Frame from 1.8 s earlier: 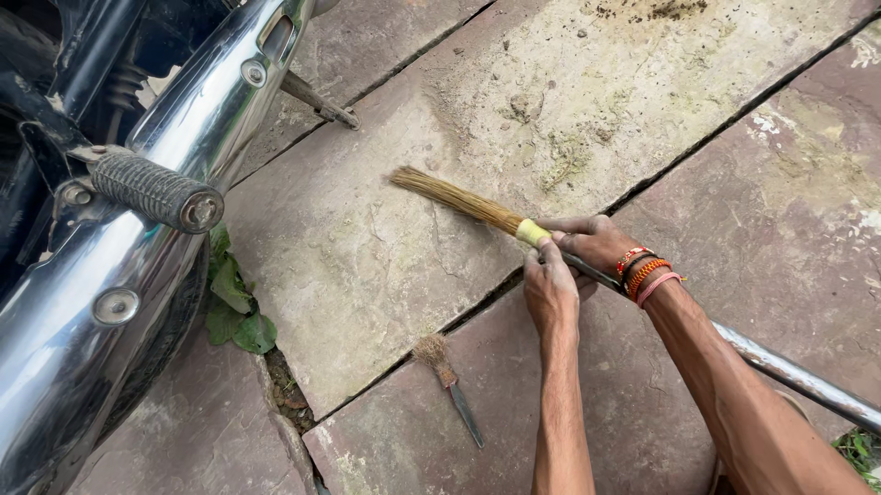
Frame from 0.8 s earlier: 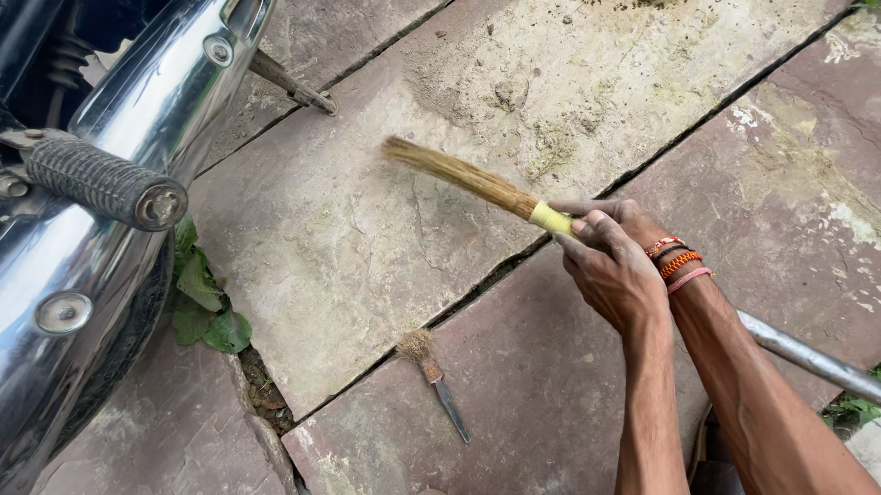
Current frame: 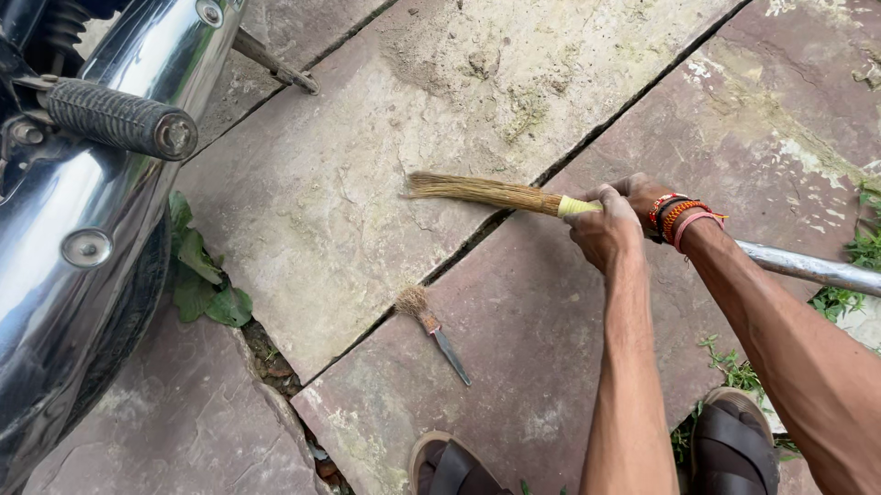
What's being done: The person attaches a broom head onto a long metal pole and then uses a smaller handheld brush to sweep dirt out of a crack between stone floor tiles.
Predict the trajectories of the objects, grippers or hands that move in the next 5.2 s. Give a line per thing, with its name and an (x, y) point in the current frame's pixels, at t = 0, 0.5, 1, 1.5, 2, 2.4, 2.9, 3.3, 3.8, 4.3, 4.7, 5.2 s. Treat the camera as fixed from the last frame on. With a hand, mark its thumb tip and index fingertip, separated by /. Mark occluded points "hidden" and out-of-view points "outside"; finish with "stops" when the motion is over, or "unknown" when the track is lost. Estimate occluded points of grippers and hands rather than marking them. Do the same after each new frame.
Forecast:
straw broom with yellow band and metal handle: (578, 209) (651, 187) (659, 202) (648, 185) (652, 201) (659, 194) (684, 179) (628, 183) (593, 165) (577, 180) (569, 172) (534, 178)
left hand: (600, 190)/(579, 218) (641, 179)/(608, 208) (644, 175)/(616, 208) (629, 185)/(605, 211) (635, 179)/(651, 198) (636, 180)/(629, 202) (635, 189)/(632, 207) (609, 170)/(624, 183) (563, 152)/(583, 165) (554, 166)/(573, 182) (550, 175)/(559, 189) (500, 175)/(492, 188)
right hand: (593, 208)/(584, 201) (655, 195)/(654, 178) (659, 209)/(650, 190) (656, 197)/(653, 177) (649, 210)/(644, 193) (663, 204)/(661, 187) (694, 196)/(692, 174) (631, 193)/(623, 171) (599, 174)/(598, 162) (589, 191)/(583, 182) (583, 177)/(582, 169) (558, 197)/(552, 181)

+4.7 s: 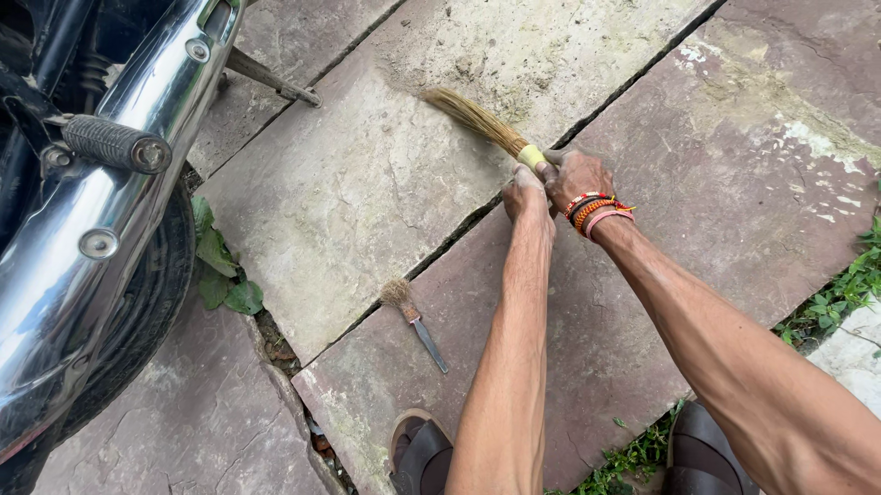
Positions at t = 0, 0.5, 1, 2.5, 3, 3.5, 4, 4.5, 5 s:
straw broom with yellow band and metal handle: (534, 161) (498, 171) (485, 165) (461, 175) (475, 152) (456, 169) (437, 169) (401, 167) (378, 153)
left hand: (517, 166)/(531, 178) (469, 170)/(466, 184) (482, 169)/(500, 181) (466, 178)/(482, 184) (463, 166)/(484, 178) (449, 175)/(474, 185) (444, 183)/(441, 177) (409, 179)/(424, 184) (381, 171)/(394, 167)
right hand: (541, 166)/(544, 157) (512, 189)/(511, 173) (506, 187)/(504, 169) (501, 217)/(491, 185) (498, 189)/(497, 164) (485, 205)/(479, 180) (475, 217)/(467, 182) (458, 215)/(446, 184) (419, 196)/(415, 172)

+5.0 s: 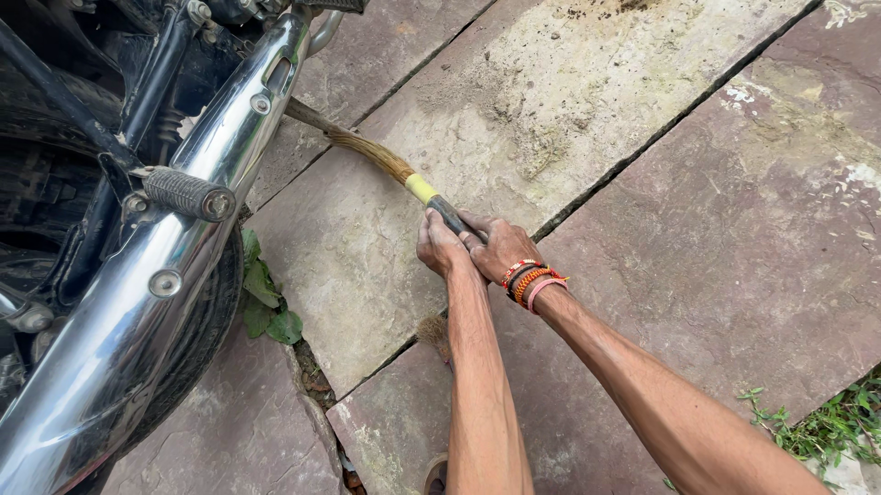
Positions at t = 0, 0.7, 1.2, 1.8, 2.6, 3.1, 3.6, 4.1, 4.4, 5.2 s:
straw broom with yellow band and metal handle: (425, 194) (470, 161) (480, 170) (485, 150) (508, 180) (519, 176) (564, 180) (579, 177) (583, 176) (571, 192)
left hand: (427, 210)/(439, 206) (453, 200)/(471, 206) (461, 206)/(473, 212) (461, 202)/(477, 206) (483, 202)/(492, 212) (502, 197)/(517, 202) (522, 198)/(528, 212) (536, 200)/(543, 214) (544, 195)/(554, 210) (564, 200)/(583, 212)
right hand: (464, 237)/(460, 213) (490, 220)/(497, 195) (499, 231)/(505, 207) (496, 203)/(503, 181) (529, 233)/(531, 215) (548, 235)/(553, 212) (606, 237)/(609, 214) (612, 238)/(618, 218) (617, 236)/(620, 217) (608, 256)/(614, 228)

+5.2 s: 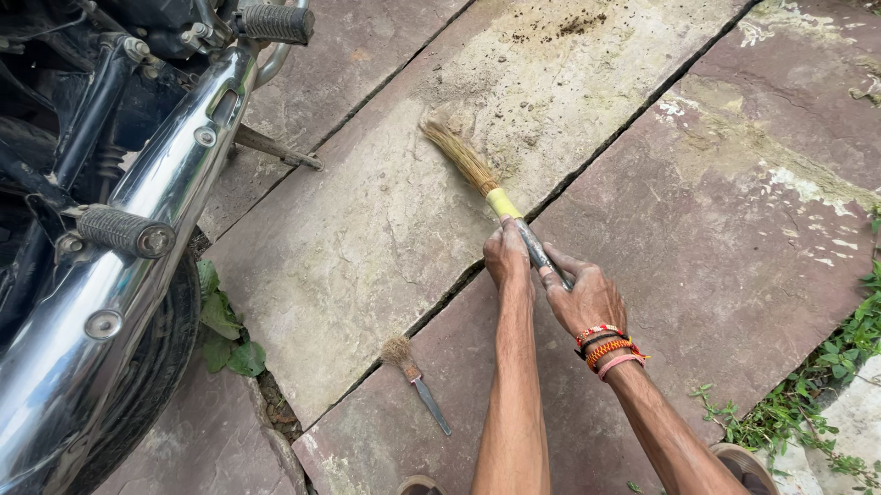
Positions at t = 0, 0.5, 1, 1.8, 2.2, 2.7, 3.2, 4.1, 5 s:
straw broom with yellow band and metal handle: (508, 212) (512, 183) (492, 219) (583, 202) (615, 208) (671, 172) (625, 205) (569, 209) (422, 225)
left hand: (503, 219)/(523, 229) (487, 218)/(502, 223) (502, 237)/(500, 234) (575, 207)/(585, 216) (575, 201)/(554, 210) (587, 199)/(572, 211) (580, 199)/(587, 220) (546, 200)/(562, 226) (424, 238)/(433, 233)
right hand: (544, 270)/(548, 243) (546, 252)/(551, 225) (521, 282)/(526, 255) (622, 220)/(645, 218) (672, 230)/(679, 220) (738, 202)/(747, 181) (688, 222)/(692, 213) (618, 228)/(634, 215) (463, 281)/(461, 253)

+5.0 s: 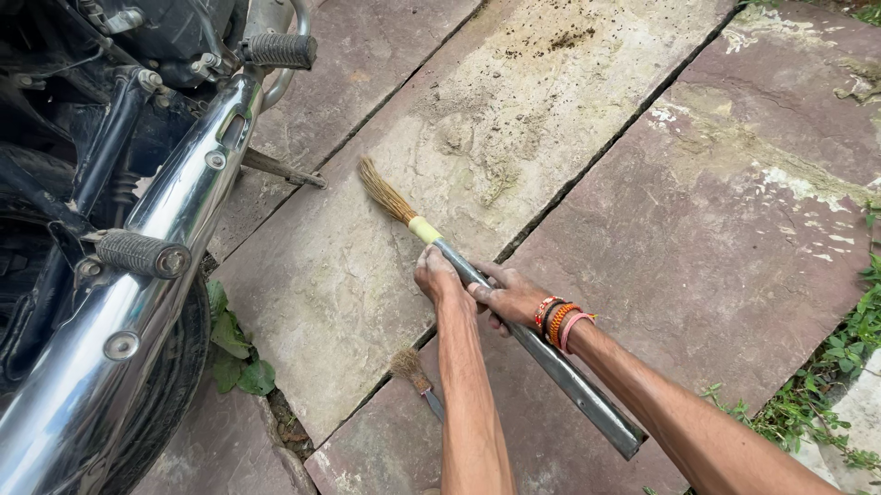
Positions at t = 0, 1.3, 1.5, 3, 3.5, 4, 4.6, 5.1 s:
straw broom with yellow band and metal handle: (429, 235) (423, 172) (445, 136) (512, 175) (516, 193) (550, 174) (539, 190) (495, 197)
left hand: (432, 248)/(440, 242) (430, 206)/(453, 217) (421, 212)/(438, 217) (476, 207)/(494, 217) (508, 211)/(527, 227) (515, 212)/(535, 235) (518, 216)/(539, 235) (508, 217)/(483, 207)
right hand: (472, 288)/(469, 261) (449, 213)/(445, 193) (453, 198)/(461, 174) (525, 247)/(535, 216) (540, 256)/(544, 225) (587, 247)/(590, 218) (585, 256)/(585, 225) (546, 243)/(527, 227)

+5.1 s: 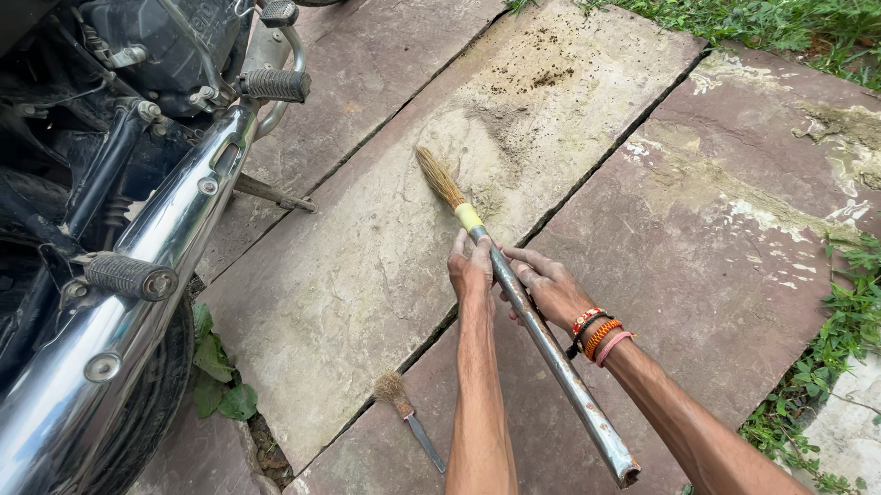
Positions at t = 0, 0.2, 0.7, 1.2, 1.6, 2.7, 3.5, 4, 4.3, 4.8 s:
straw broom with yellow band and metal handle: (472, 223) (452, 199) (463, 178) (473, 195) (464, 210) (458, 211) (473, 222) (469, 204) (467, 210) (440, 221)
left hand: (485, 241)/(462, 232) (449, 222)/(442, 211) (455, 217)/(463, 200) (448, 230)/(459, 225) (439, 235)/(457, 232) (446, 238)/(467, 241) (455, 235)/(472, 239) (445, 241)/(464, 240) (443, 240)/(462, 241) (426, 250)/(453, 246)
right hand: (518, 266)/(501, 251) (490, 279)/(459, 224) (471, 239)/(460, 216) (473, 250)/(472, 228) (468, 270)/(463, 247) (466, 259)/(460, 242) (471, 268)/(465, 247) (466, 263)/(462, 244) (466, 269)/(462, 248) (449, 258)/(442, 241)

